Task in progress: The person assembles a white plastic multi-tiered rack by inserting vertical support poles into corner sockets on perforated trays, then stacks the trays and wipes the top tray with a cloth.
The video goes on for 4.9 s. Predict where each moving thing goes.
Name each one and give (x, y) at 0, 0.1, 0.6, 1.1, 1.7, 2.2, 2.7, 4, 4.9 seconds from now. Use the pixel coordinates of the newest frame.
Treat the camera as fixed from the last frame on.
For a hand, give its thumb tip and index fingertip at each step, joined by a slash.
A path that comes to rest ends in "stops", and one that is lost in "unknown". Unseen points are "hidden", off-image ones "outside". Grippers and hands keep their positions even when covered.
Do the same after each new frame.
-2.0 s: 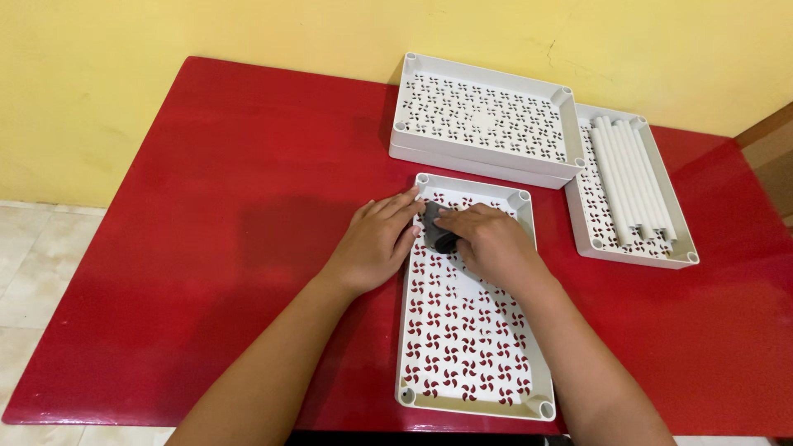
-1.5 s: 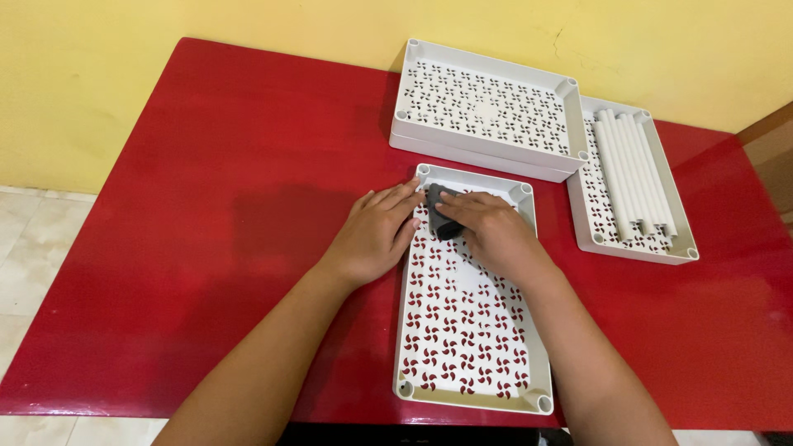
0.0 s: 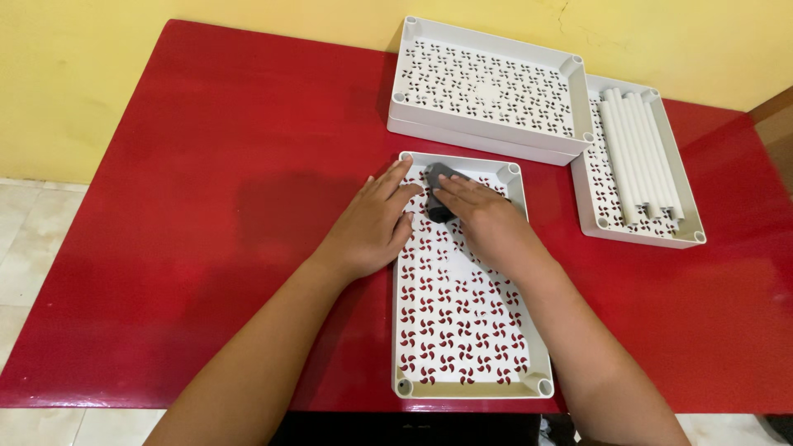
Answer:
dark gray cloth: (441, 192) (435, 199) (447, 194) (445, 206) (447, 208) (438, 212) (439, 212) (445, 210) (436, 205)
left hand: (407, 217)/(417, 189) (406, 217)/(417, 186) (407, 217)/(417, 189) (405, 217)/(415, 189) (402, 217)/(413, 190) (400, 219)/(411, 189) (400, 218)/(409, 185) (403, 218)/(401, 169) (406, 210)/(410, 183)

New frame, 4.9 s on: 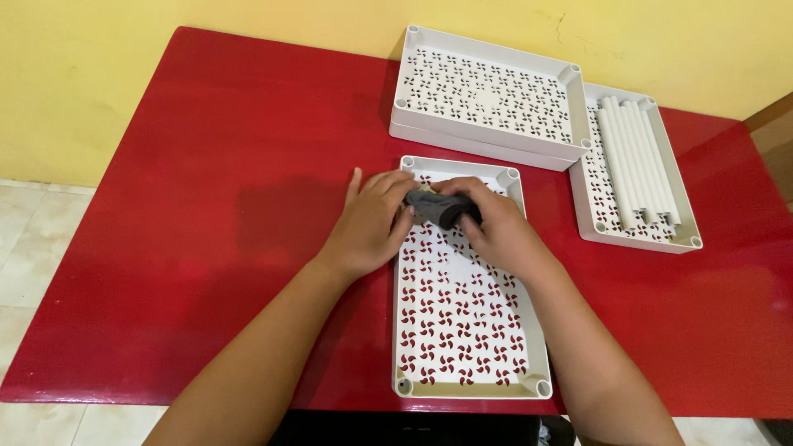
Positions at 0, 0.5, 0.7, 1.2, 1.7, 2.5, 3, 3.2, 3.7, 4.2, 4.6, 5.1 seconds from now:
dark gray cloth: (440, 207) (430, 211) (434, 213) (442, 219) (452, 214) (438, 212) (435, 214) (435, 210) (435, 215) (437, 217) (431, 222) (441, 217)
left hand: (410, 211)/(414, 186) (407, 188)/(411, 185) (423, 200)/(425, 190) (427, 228)/(429, 201) (409, 215)/(419, 192) (407, 209)/(408, 161) (409, 211)/(412, 161) (409, 210)/(413, 162) (398, 203)/(415, 169) (411, 195)/(418, 177) (413, 198)/(418, 178) (414, 206)/(417, 176)
right hand: (462, 224)/(446, 193) (453, 242)/(434, 227) (448, 241)/(435, 224) (447, 229)/(453, 190) (475, 234)/(446, 197) (449, 228)/(420, 212) (448, 234)/(415, 214) (451, 230)/(421, 208) (449, 236)/(421, 216) (455, 237)/(426, 218) (453, 237)/(427, 220) (458, 232)/(438, 214)

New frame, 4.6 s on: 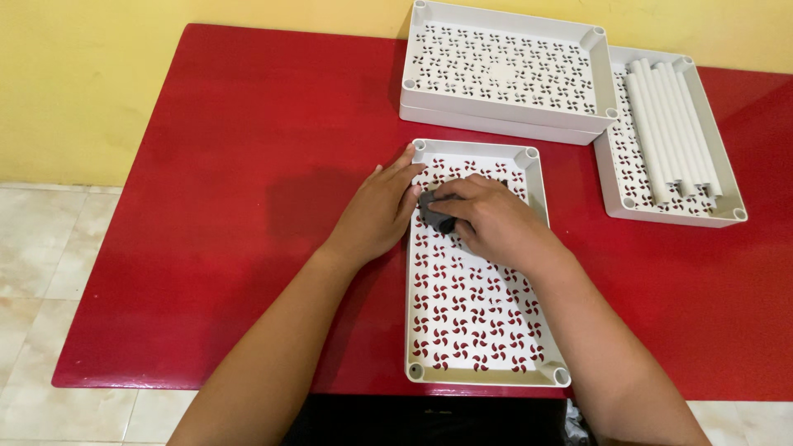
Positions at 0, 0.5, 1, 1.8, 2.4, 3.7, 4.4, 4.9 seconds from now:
dark gray cloth: (439, 211) (448, 205) (456, 203) (454, 205) (463, 204) (476, 223) (464, 224) (463, 219)
right hand: (462, 225)/(434, 209) (467, 219)/(445, 202) (478, 218)/(449, 202) (475, 215)/(451, 202) (486, 215)/(461, 202) (488, 223)/(471, 218) (475, 224)/(459, 216) (474, 218)/(458, 210)

